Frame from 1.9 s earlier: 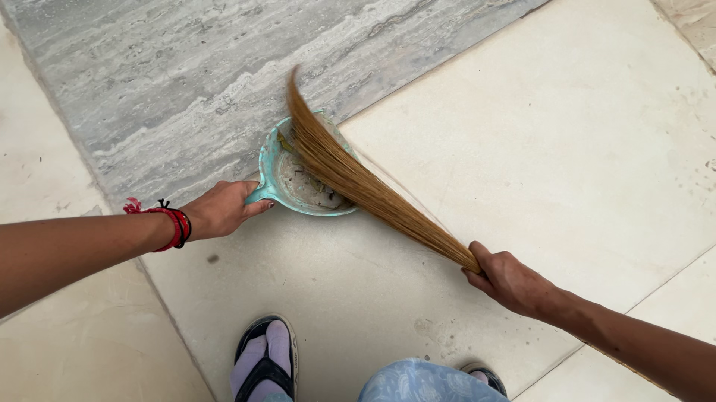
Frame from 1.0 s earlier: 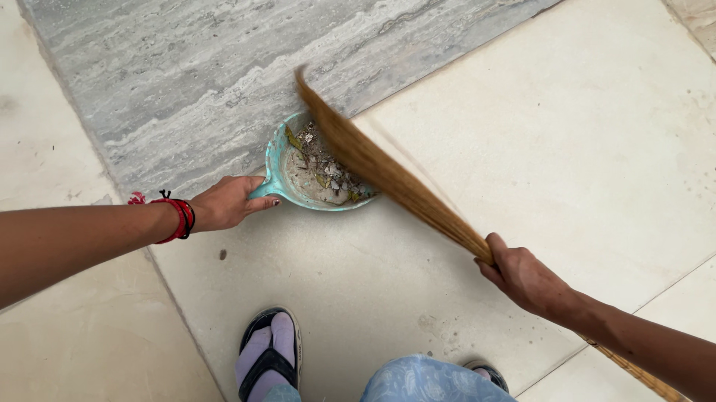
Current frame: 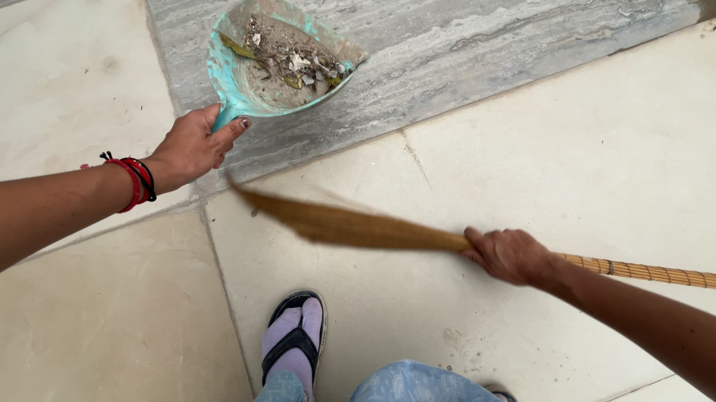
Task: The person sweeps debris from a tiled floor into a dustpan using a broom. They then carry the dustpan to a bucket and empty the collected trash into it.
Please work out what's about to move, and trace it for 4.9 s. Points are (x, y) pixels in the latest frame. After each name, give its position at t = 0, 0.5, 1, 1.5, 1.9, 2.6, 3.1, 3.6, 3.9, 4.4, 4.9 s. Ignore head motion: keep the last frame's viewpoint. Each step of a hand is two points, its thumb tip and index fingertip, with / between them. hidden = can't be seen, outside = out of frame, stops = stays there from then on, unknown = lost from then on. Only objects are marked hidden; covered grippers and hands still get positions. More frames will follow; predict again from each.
teal plastic dustpan: (280, 60) (297, 67) (306, 56) (286, 53) (322, 72) (396, 86) (393, 88) (383, 95) (396, 100) (415, 118) (416, 137)
brown grass broom: (386, 232) (490, 130) (365, 239) (387, 122) (487, 81) (491, 176) (495, 111) (479, 83) (536, 101) (659, 72) (575, 102)
left hand: (247, 123)/(232, 141) (259, 127)/(241, 147) (267, 117)/(248, 134) (247, 117)/(236, 136) (278, 127)/(272, 136) (341, 128)/(331, 136) (338, 130)/(329, 140) (334, 136)/(329, 138) (347, 136)/(343, 137) (368, 147)/(359, 147) (367, 159)/(358, 163)
right hand: (463, 254)/(480, 251) (548, 195)/(568, 206) (442, 257)/(458, 250) (431, 147)/(446, 148) (521, 142)/(538, 157) (541, 234)/(548, 246) (526, 179)/(529, 195) (505, 140)/(515, 156) (546, 170)/(553, 190) (655, 154)/(671, 168) (632, 167)/(659, 170)

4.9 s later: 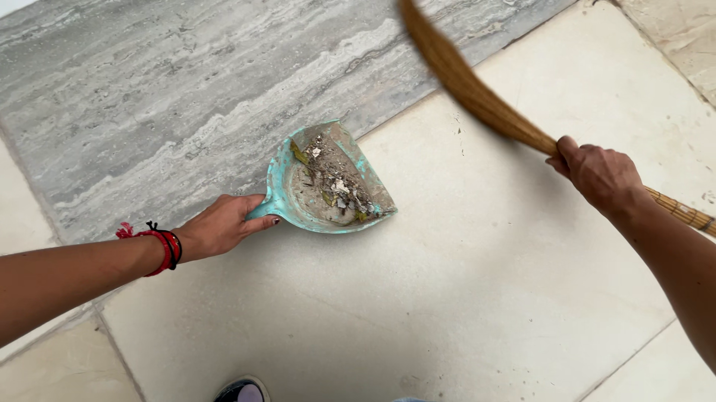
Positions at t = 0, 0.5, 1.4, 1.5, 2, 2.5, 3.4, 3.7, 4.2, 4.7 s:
teal plastic dustpan: (326, 180) (328, 192) (339, 192) (340, 191) (327, 196) (301, 210) (286, 219) (293, 217) stops
brown grass broom: (483, 104) (545, 148) (435, 208) (450, 188) (420, 228) (452, 215) (403, 253) (436, 222) (434, 231) (434, 232)
left hand: (275, 220)/(270, 222) (280, 227)/(266, 228) (295, 228)/(281, 232) (295, 227)/(279, 233) (286, 233)/(268, 240) (258, 251)/(241, 259) (250, 257)/(231, 266) stops
right hand: (549, 161)/(575, 159) (618, 220)/(644, 221) (505, 288)/(517, 294) (517, 279)/(525, 289) (498, 304)/(507, 307) (512, 294)/(523, 304) (492, 323)/(504, 324) (509, 307)/(524, 312) stops

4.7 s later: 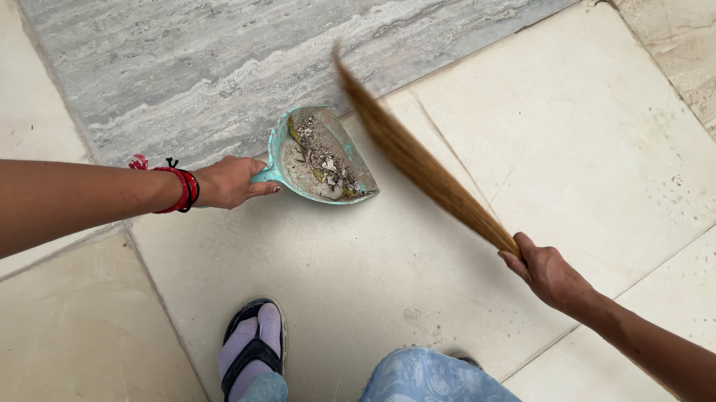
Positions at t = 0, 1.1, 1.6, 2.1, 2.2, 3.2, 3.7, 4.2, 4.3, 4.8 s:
teal plastic dustpan: (319, 156) (279, 81) (272, 88) (292, 99) (296, 103) (307, 125) (304, 130) (299, 142) (296, 144) (293, 126)
brown grass broom: (441, 188) (446, 225) (417, 231) (504, 140) (522, 132) (507, 115) (524, 98) (462, 53) (450, 53) (406, 118)
left hand: (278, 189)/(256, 193) (249, 140)/(226, 158) (236, 145)/(214, 166) (248, 153)/(238, 164) (251, 155)/(246, 162) (264, 164)/(254, 171) (259, 167)/(250, 170) (254, 177)/(240, 182) (249, 179)/(237, 183) (245, 168)/(239, 172)
right hand: (503, 257)/(515, 265) (529, 292)/(537, 285) (508, 256)/(517, 248) (552, 201)/(566, 212) (566, 205)/(580, 215) (534, 176)/(549, 190) (562, 163)/(580, 171) (490, 102)/(508, 112) (480, 101)/(499, 109) (483, 151)/(501, 146)

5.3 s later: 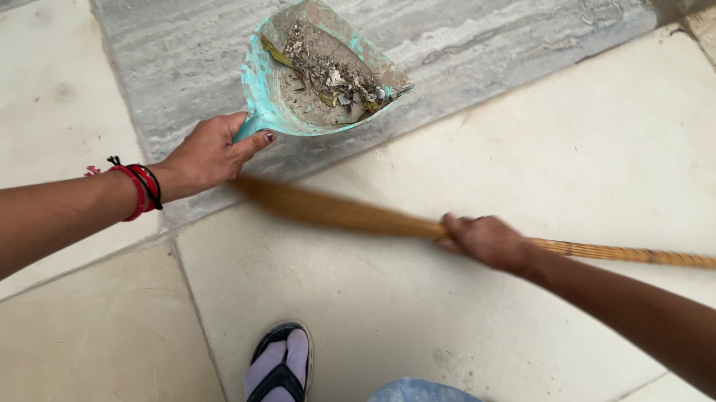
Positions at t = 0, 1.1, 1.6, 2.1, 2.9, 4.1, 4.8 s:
teal plastic dustpan: (317, 73) (307, 121) (351, 160) (359, 167) (367, 150) outside hidden
brown grass broom: (364, 218) (455, 115) (572, 160) (494, 173) (479, 152) hidden hidden
left hand: (271, 135)/(258, 152) (263, 172)/(263, 170) (308, 193)/(285, 201) (317, 199)/(302, 202) (320, 183)/(314, 182) outside unknown
right hand: (438, 238)/(449, 231) (487, 177)/(503, 191) (588, 227)/(601, 247) (535, 248)/(542, 256) (518, 216)/(531, 233) unknown

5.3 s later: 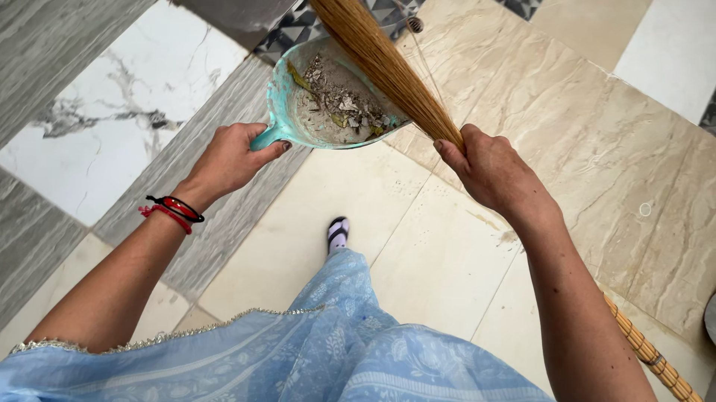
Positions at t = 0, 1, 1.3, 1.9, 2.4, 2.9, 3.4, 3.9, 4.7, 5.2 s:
teal plastic dustpan: (330, 97) outside outside outside outside outside outside outside outside outside
brown grass broom: (401, 80) outside outside outside outside outside outside outside outside outside
left hand: (284, 148)/(274, 154) outside outside outside outside outside outside outside outside outside
right hand: (439, 145)/(461, 166) outside/(575, 2) outside outside outside outside outside outside outside outside

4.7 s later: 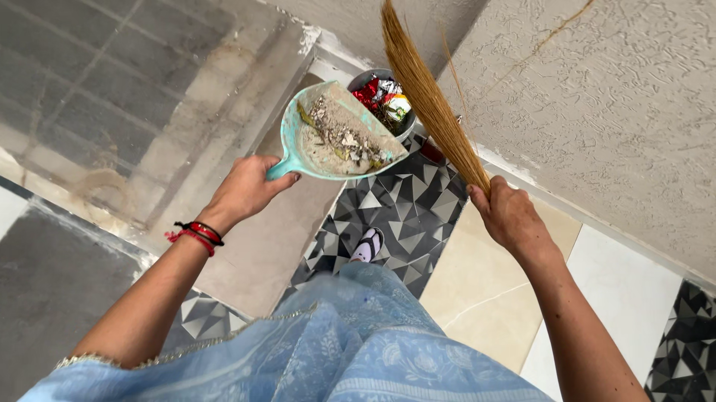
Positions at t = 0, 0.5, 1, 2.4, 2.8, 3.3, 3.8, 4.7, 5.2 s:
teal plastic dustpan: (337, 133) (370, 101) (378, 88) (371, 87) (373, 79) (373, 78) (373, 70) (296, 115) (287, 131)
brown grass broom: (436, 115) (434, 83) (426, 74) (407, 91) (410, 87) (411, 89) (423, 73) (317, 104) (295, 123)
left hand: (295, 179)/(282, 182) (340, 132)/(330, 132) (361, 110)/(353, 115) (357, 94)/(360, 95) (359, 89)/(364, 86) (359, 85)/(360, 90) (355, 84)/(357, 87) (301, 141)/(291, 148) (280, 156)/(276, 151)
right hand: (469, 189)/(489, 204) (464, 136)/(483, 149) (447, 116)/(464, 126) (436, 120)/(454, 125) (440, 118)/(455, 128) (444, 119)/(460, 128) (449, 109)/(465, 117) (346, 125)/(359, 132) (316, 138)/(326, 139)

